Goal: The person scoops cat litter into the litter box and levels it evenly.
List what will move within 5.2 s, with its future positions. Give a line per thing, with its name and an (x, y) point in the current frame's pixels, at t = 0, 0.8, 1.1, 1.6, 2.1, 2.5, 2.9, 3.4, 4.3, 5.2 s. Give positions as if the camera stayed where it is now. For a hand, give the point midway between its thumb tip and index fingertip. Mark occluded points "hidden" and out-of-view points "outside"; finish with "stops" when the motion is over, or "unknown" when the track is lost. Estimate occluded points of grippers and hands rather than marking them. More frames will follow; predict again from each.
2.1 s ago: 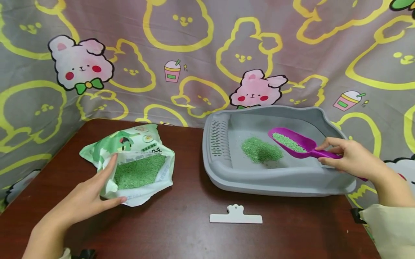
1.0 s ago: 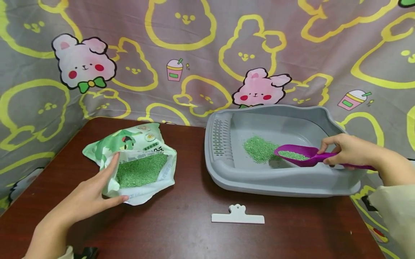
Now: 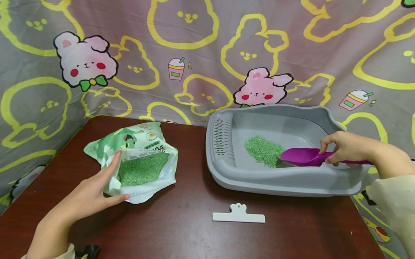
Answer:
purple plastic scoop: (313, 158) (312, 153) (303, 149) (276, 149) (232, 164) (214, 181) (207, 196) (199, 204) (197, 205) (201, 197)
right hand: (323, 162) (324, 159) (318, 158) (291, 165) (249, 181) (233, 193) (226, 205) (216, 208) (212, 204) (186, 176)

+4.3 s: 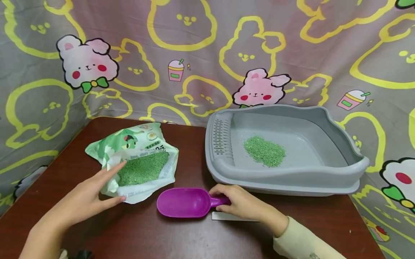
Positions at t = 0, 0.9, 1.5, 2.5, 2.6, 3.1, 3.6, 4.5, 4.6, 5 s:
purple plastic scoop: (196, 203) (205, 192) stops
left hand: (125, 180) (116, 196) (106, 193) (85, 180) (85, 179) (81, 181) (77, 181) (82, 177) (82, 177) (81, 184)
right hand: (211, 203) (185, 175) (175, 155) (173, 159) (174, 159) (174, 155) (175, 159) (175, 157) (175, 159) (177, 161)

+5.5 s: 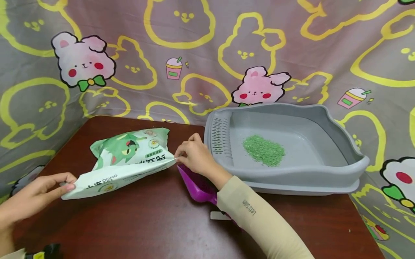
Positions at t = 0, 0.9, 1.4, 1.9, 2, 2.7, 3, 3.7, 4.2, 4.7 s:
left hand: (74, 188) (157, 168) (160, 167) (159, 168) (157, 170) (123, 183) (109, 186) (94, 191) (90, 193) (89, 194)
right hand: (174, 160) (176, 161) (175, 161) (171, 163) (171, 163) (175, 160) (176, 161) (178, 161) (216, 172) (237, 207)

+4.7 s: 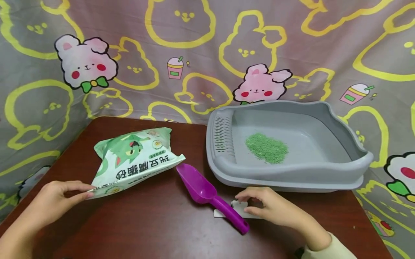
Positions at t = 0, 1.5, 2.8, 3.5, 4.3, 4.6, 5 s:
white bag clip: (239, 210) (247, 206) (233, 184) (204, 165) (181, 159) (177, 160) (176, 159)
right hand: (240, 205) (251, 205) (237, 186) (207, 166) (184, 160) (183, 160) (182, 157)

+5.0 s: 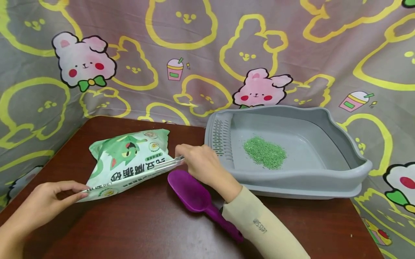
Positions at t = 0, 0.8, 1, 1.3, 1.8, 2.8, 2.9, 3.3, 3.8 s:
white bag clip: (172, 163) (169, 165) (168, 166) (167, 165) (162, 166) (147, 171) (145, 171) (141, 173) (133, 177)
right hand: (180, 160) (180, 160) (178, 161) (176, 162) (170, 162) (150, 169) (149, 170) (144, 172) (136, 176)

